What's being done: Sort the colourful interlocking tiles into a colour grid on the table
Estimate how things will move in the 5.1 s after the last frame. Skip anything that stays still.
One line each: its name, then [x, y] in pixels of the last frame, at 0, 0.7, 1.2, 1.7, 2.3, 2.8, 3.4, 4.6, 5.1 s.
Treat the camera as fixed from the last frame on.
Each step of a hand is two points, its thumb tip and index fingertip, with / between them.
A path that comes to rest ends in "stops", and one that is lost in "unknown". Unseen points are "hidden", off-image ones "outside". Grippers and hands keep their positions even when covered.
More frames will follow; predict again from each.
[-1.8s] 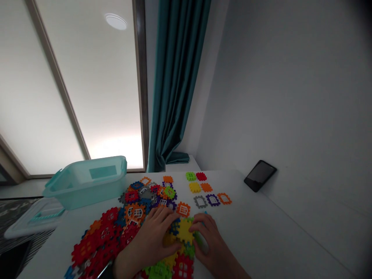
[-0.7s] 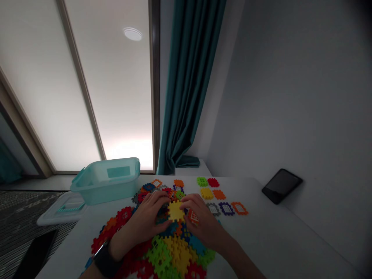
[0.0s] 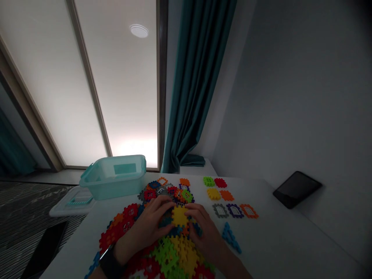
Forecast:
yellow square tile: [180, 216] [180, 219] [183, 219] [179, 214] [180, 214] [179, 212] [185, 226] [181, 225] [181, 222]
left hand: [170, 223]/[177, 207] [173, 223]/[174, 217] [174, 230]/[178, 208] [174, 224]/[174, 207] [174, 223]/[175, 206] [175, 222]/[173, 209] [176, 236]/[180, 216] [174, 218]/[172, 225] [175, 218]/[173, 225]
right hand: [194, 226]/[185, 220] [192, 222]/[187, 225] [190, 215]/[188, 215] [192, 224]/[185, 210] [192, 224]/[184, 216] [187, 219]/[186, 213] [189, 215]/[185, 216] [186, 217]/[183, 221] [188, 217]/[184, 220]

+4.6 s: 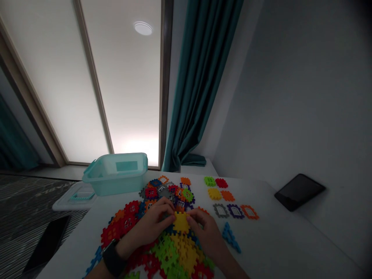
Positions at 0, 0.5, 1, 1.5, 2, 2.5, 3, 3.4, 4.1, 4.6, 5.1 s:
yellow square tile: [181, 223] [182, 220] [178, 220] [181, 211] [181, 212] [181, 214] [187, 210] [196, 205] [216, 190] stops
left hand: [175, 215]/[173, 223] [175, 216]/[174, 222] [177, 224]/[177, 218] [174, 222]/[177, 208] [172, 222]/[176, 210] [176, 223]/[176, 208] [184, 220]/[181, 207] [191, 214]/[190, 202] [204, 194]/[204, 188] [209, 195]/[207, 189] [210, 196]/[209, 190]
right hand: [186, 216]/[183, 219] [189, 216]/[184, 219] [192, 223]/[184, 224] [193, 222]/[184, 221] [192, 220]/[186, 211] [192, 223]/[185, 216] [196, 220]/[191, 214] [205, 213]/[198, 207] [224, 195]/[218, 189] [223, 198]/[217, 192] [223, 198]/[217, 194]

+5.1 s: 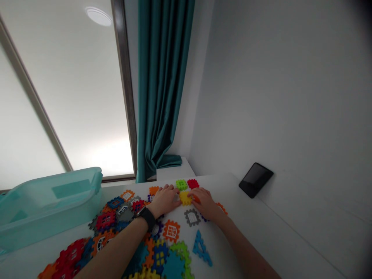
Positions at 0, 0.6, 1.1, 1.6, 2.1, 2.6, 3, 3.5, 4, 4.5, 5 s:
orange square tile: [171, 231] [171, 231] [171, 231] [171, 231] [174, 226] [171, 214] [159, 218] [141, 234] [140, 238] [142, 239] [132, 228]
white window insert: [171, 231] [171, 231] [171, 231] [171, 231] [173, 226] [171, 213] [156, 221] [134, 242] [132, 247] [134, 252] [141, 249]
left hand: [180, 203]/[180, 196] [181, 203]/[179, 196] [175, 203]/[175, 196] [168, 232]/[172, 226] [170, 238]/[173, 227] [165, 224]/[169, 215] [151, 231]/[156, 221] [130, 250]/[132, 240] [128, 256]/[134, 244] [131, 255]/[136, 247] [121, 243]/[122, 238]
right hand: [194, 202]/[188, 198] [194, 201]/[188, 198] [194, 198]/[188, 195] [186, 214]/[179, 213] [192, 228]/[181, 231] [189, 221]/[179, 224] [180, 220]/[172, 223] [160, 242]/[143, 237] [148, 248]/[137, 238] [149, 241]/[146, 243] [154, 247]/[151, 254]

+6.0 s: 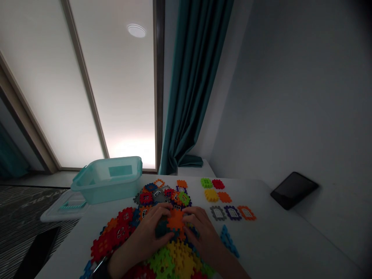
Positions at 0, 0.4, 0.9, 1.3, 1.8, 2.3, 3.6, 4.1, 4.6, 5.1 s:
orange square tile: [176, 220] [177, 223] [179, 223] [180, 228] [177, 217] [178, 224] [177, 223] [175, 223] [175, 222] [181, 218]
left hand: [168, 233]/[170, 222] [169, 225]/[171, 226] [170, 228]/[173, 215] [171, 237]/[176, 217] [170, 229]/[171, 209] [171, 229]/[171, 228] [173, 228]/[170, 227] [164, 234]/[169, 218] [164, 231]/[171, 215] [171, 229]/[176, 214]
right hand: [187, 225]/[183, 226] [187, 222]/[185, 227] [187, 218]/[184, 217] [187, 219]/[183, 218] [188, 228]/[181, 221] [187, 224]/[184, 227] [190, 225]/[184, 228] [186, 230]/[181, 230] [187, 231]/[181, 231] [189, 230]/[185, 224]

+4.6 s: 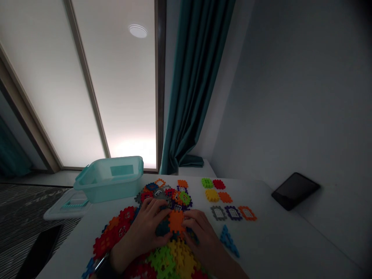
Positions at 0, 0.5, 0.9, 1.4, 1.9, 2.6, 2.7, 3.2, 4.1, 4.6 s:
orange square tile: [176, 221] [181, 218] [192, 214] [215, 201] [227, 194] stops
left hand: [165, 230]/[171, 214] [172, 228]/[177, 213] [184, 223]/[188, 209] [204, 213]/[204, 201] [205, 215]/[205, 210] [205, 218]/[205, 212] [206, 217]/[205, 211] [206, 218]/[205, 212] [206, 219]/[206, 211] [205, 211]/[203, 207]
right hand: [188, 230]/[182, 230] [190, 229]/[186, 223] [202, 221]/[196, 216] [223, 209]/[217, 204] [235, 199]/[230, 197] [232, 201]/[226, 198] [232, 201]/[227, 198] [232, 201]/[227, 198] [234, 200]/[228, 198] [229, 198]/[223, 195]

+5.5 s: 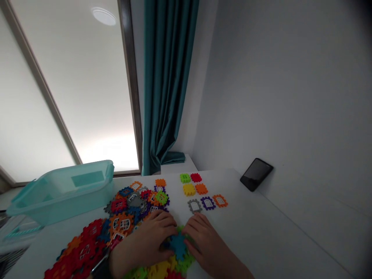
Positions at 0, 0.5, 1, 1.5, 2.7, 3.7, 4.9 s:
light blue square tile: [178, 245] [179, 246] [177, 244] [165, 221] [158, 215] [158, 230] [159, 222]
left hand: [174, 258]/[179, 245] [174, 257]/[176, 246] [171, 259]/[167, 249] [157, 233]/[155, 230] [150, 226]/[149, 220] [151, 223]/[146, 236] [149, 224]/[150, 231]
right hand: [187, 242]/[182, 242] [186, 253]/[181, 249] [186, 260]/[176, 244] [176, 231]/[167, 220] [167, 222]/[162, 220] [164, 216]/[169, 226] [161, 225]/[162, 222]

